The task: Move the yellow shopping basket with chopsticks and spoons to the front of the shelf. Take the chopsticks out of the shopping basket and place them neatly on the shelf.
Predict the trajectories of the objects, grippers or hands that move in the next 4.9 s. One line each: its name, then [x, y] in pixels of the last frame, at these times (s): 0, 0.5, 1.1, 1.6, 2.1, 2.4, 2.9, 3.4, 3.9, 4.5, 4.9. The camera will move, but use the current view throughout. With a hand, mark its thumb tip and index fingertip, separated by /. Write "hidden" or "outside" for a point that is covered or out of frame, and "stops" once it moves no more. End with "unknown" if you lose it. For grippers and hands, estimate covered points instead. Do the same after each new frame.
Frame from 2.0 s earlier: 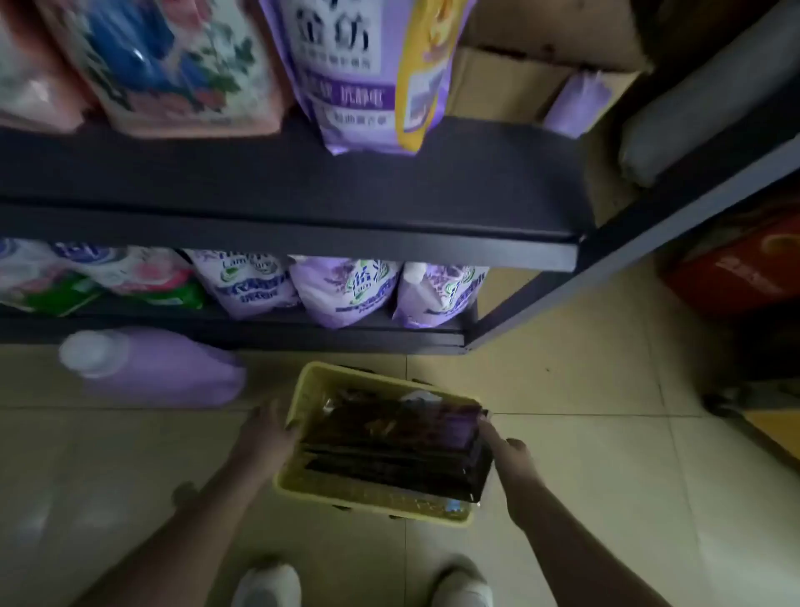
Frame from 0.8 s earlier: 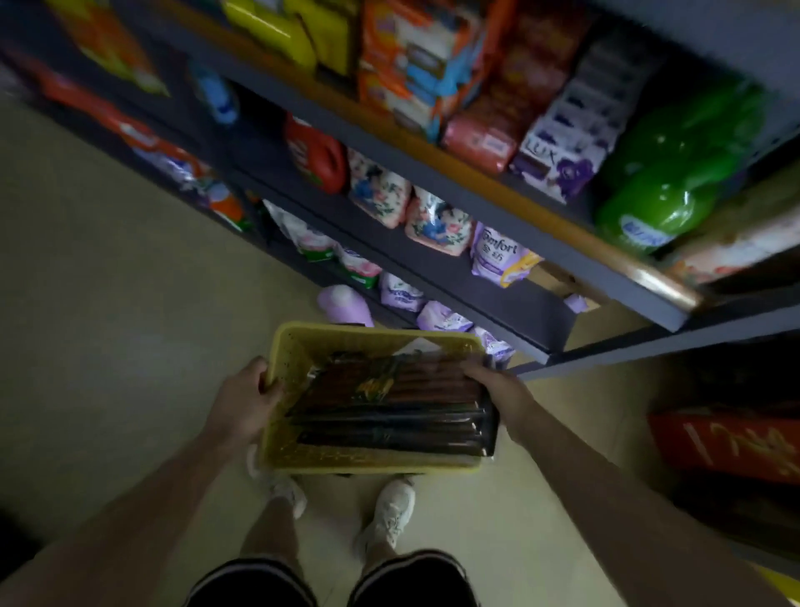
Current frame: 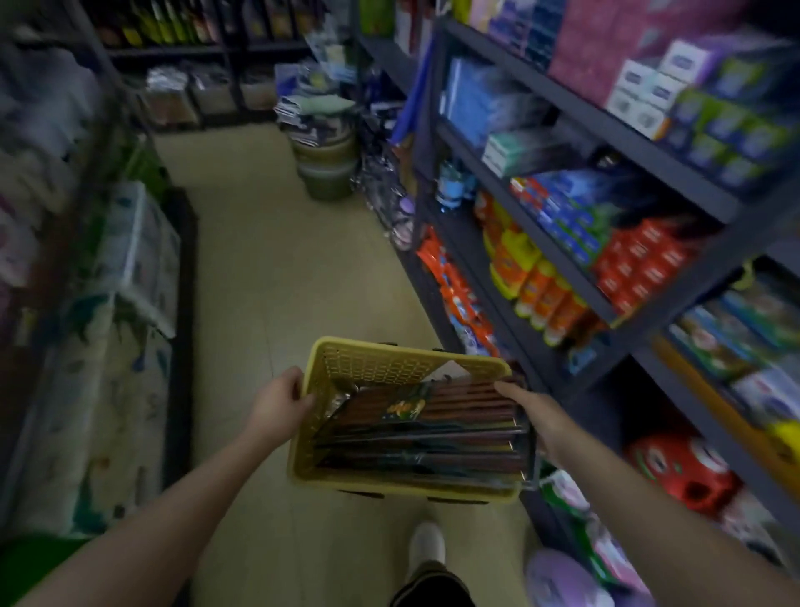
yellow plastic shopping basket: [406, 419] [342, 218] [271, 116] [272, 62] [263, 31] [284, 29] [308, 33] [312, 45] [325, 61] stops
packs of brown chopsticks: [422, 408] [353, 221] [281, 124] [280, 70] [272, 41] [293, 40] [315, 45] [318, 57] [324, 64] [320, 58] [319, 58]
left hand: [314, 395]/[308, 394] [277, 226]/[273, 230] [226, 127]/[224, 125] [236, 71]/[234, 71] [237, 41]/[234, 39] [262, 36]/[259, 34] [297, 36]/[296, 35] [309, 53]/[310, 49] [319, 60]/[327, 62] [311, 56]/[316, 58] [310, 60]/[319, 62]
right hand: [490, 384]/[485, 401] [392, 194]/[395, 211] [312, 107]/[316, 119] [302, 52]/[307, 69] [297, 29]/[298, 37] [315, 30]/[314, 42] [336, 45]/[333, 52] [330, 60]/[328, 61] [320, 59]/[336, 71] [319, 54]/[330, 65] [314, 51]/[327, 68]

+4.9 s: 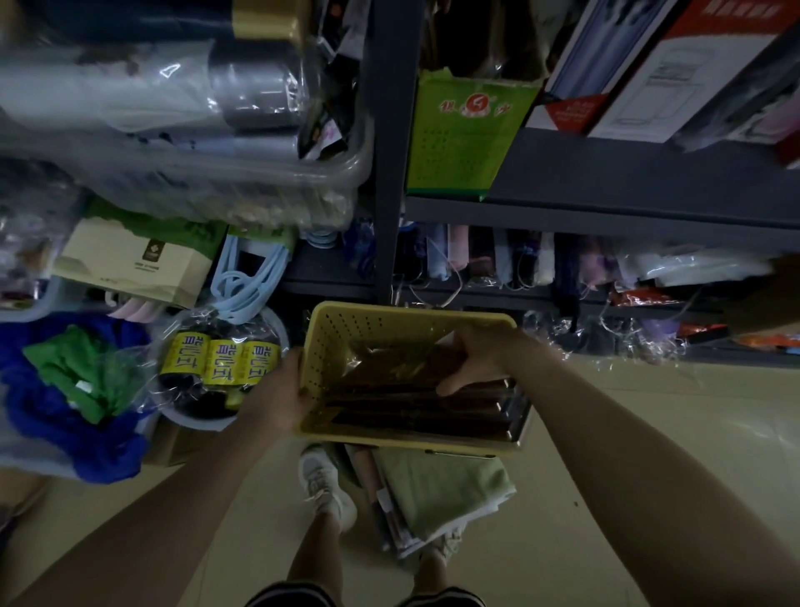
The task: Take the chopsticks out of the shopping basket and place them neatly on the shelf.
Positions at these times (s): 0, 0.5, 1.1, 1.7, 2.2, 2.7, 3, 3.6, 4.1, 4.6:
yellow plastic shopping basket: [412, 378] [433, 388] [480, 348] [441, 363] stops
packs of brown chopsticks: [410, 378] [403, 327] [395, 373] [319, 399] [336, 391] [329, 363] [384, 391] [481, 420] [404, 396] [391, 362]
packs of dark brown chopsticks: hidden hidden [533, 326] [533, 326] [448, 358] [459, 365] [503, 343] [563, 347] [510, 373] [495, 355]
left hand: [311, 392]/[305, 356] [431, 342]/[421, 333] [390, 358]/[371, 343] [301, 374]/[288, 347] [315, 382]/[310, 375] [316, 342]/[307, 338] [355, 351]/[357, 360] [460, 376]/[449, 371] [391, 359]/[374, 346] [367, 318]/[345, 334]
right hand: [433, 398]/[435, 358] [432, 415]/[491, 348] [493, 370]/[476, 341] [405, 414]/[376, 393] [465, 325]/[464, 286] [492, 331]/[505, 335] [558, 315]/[565, 301] [642, 378]/[643, 369] [583, 390]/[583, 376] [535, 326]/[532, 322]

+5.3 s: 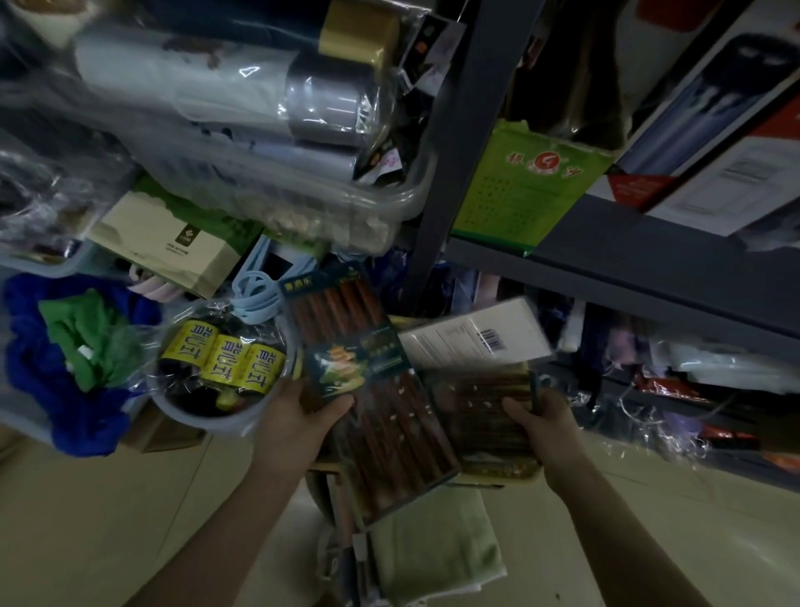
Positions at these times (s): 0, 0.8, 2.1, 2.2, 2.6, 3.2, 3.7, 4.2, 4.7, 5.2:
packs of brown chopsticks: [369, 388] [349, 381] outside outside outside outside outside outside stops
packs of dark brown chopsticks: [481, 413] [441, 412] outside outside outside hidden hidden hidden hidden hidden
white-backed packs of brown chopsticks: [475, 338] [475, 338] [475, 338] [475, 338] [475, 338] [475, 338] [475, 338] [475, 338] [418, 331] [428, 330]
left hand: [354, 390]/[337, 381] [317, 378]/[308, 372] unknown
right hand: [501, 401]/[508, 400] [470, 404]/[489, 401] unknown

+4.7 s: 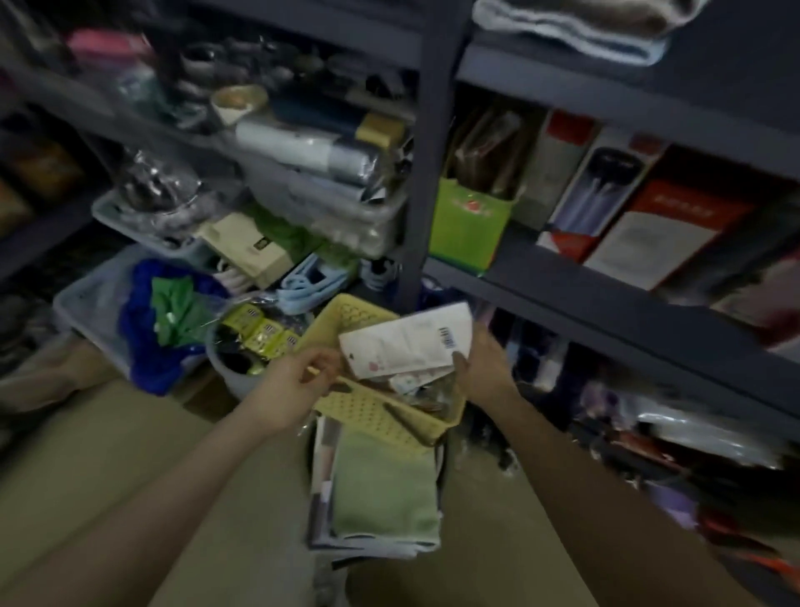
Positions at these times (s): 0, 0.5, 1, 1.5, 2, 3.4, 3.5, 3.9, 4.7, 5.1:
white-backed packs of brown chopsticks: [406, 343] [412, 349] [369, 364] [324, 365] [316, 373] [411, 273] [448, 241] [677, 93] outside outside
wrapped spoons with white labels (bunch 1): [419, 379] [419, 379] [419, 379] [406, 368] [386, 387] [538, 334] [595, 301] outside outside outside
left hand: [332, 369]/[342, 359] [322, 366]/[329, 356] [346, 321]/[361, 342] [310, 353]/[314, 323] [300, 353]/[302, 328] [337, 304]/[350, 237] [371, 279]/[380, 200] [658, 117]/[687, 7] outside outside
right hand: [451, 350]/[470, 318] [446, 342]/[485, 327] [391, 373]/[386, 353] [410, 373]/[412, 363] [385, 411]/[400, 386] [535, 348]/[534, 337] [584, 316]/[579, 304] outside outside unknown

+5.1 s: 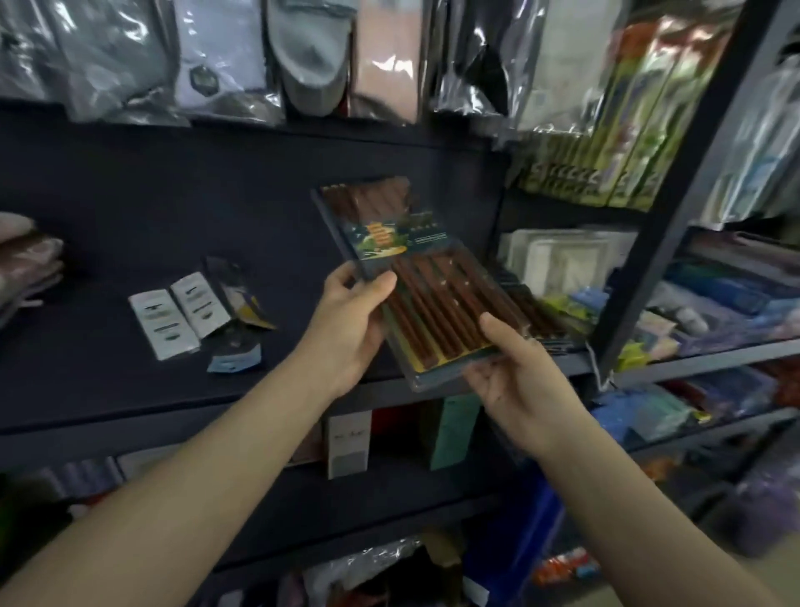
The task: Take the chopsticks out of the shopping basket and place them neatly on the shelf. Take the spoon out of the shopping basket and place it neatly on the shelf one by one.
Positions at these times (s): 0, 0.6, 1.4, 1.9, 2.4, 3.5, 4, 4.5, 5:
white-backed packs of brown chopsticks: [422, 282] [509, 294] hidden hidden hidden hidden hidden hidden hidden
left hand: [392, 276]/[382, 258] [434, 320]/[448, 311] outside outside outside outside outside outside outside
right hand: [476, 312]/[458, 307] [566, 310]/[530, 362] outside outside outside outside outside outside outside

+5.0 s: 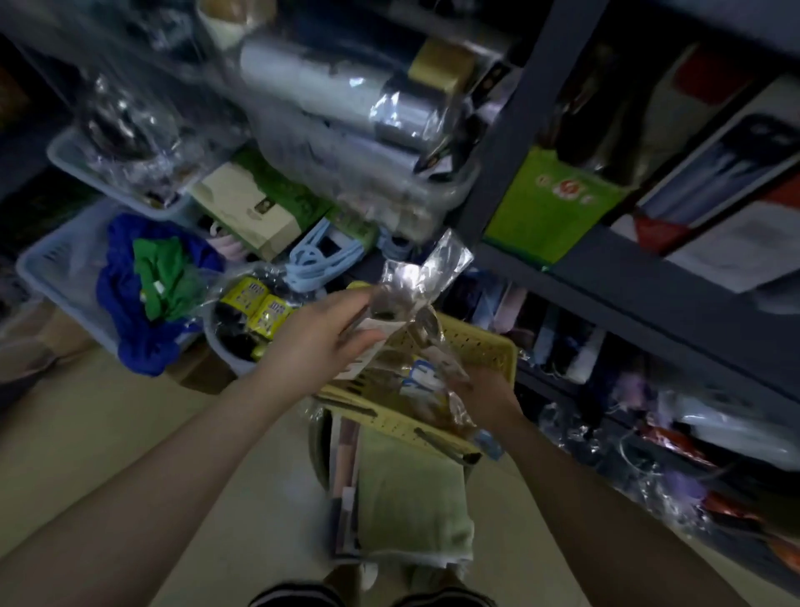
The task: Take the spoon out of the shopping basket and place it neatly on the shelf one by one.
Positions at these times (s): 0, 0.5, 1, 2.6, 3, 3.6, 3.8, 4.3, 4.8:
wrapped spoons with white labels (bunch 2): [398, 300] [388, 294] outside outside hidden hidden hidden hidden hidden
wrapped spoons with white and blue labels: [444, 375] [479, 356] outside outside hidden hidden hidden hidden hidden
wrapped spoons with yellow and blue labels: hidden [411, 372] [411, 372] [411, 372] [411, 372] [393, 376] [389, 396] [400, 372] [356, 327]
left hand: [382, 329]/[382, 292] [385, 312]/[371, 306] outside/[787, 148] outside [519, 316]/[501, 292] [360, 402]/[348, 411] [360, 414]/[345, 422] [356, 363]/[340, 394] [368, 325]/[355, 336]
right hand: [448, 369]/[460, 397] [471, 345]/[473, 364] outside outside [620, 296]/[590, 290] [405, 404]/[412, 361] [402, 411]/[410, 370] [398, 370]/[394, 377] [409, 342]/[402, 366]

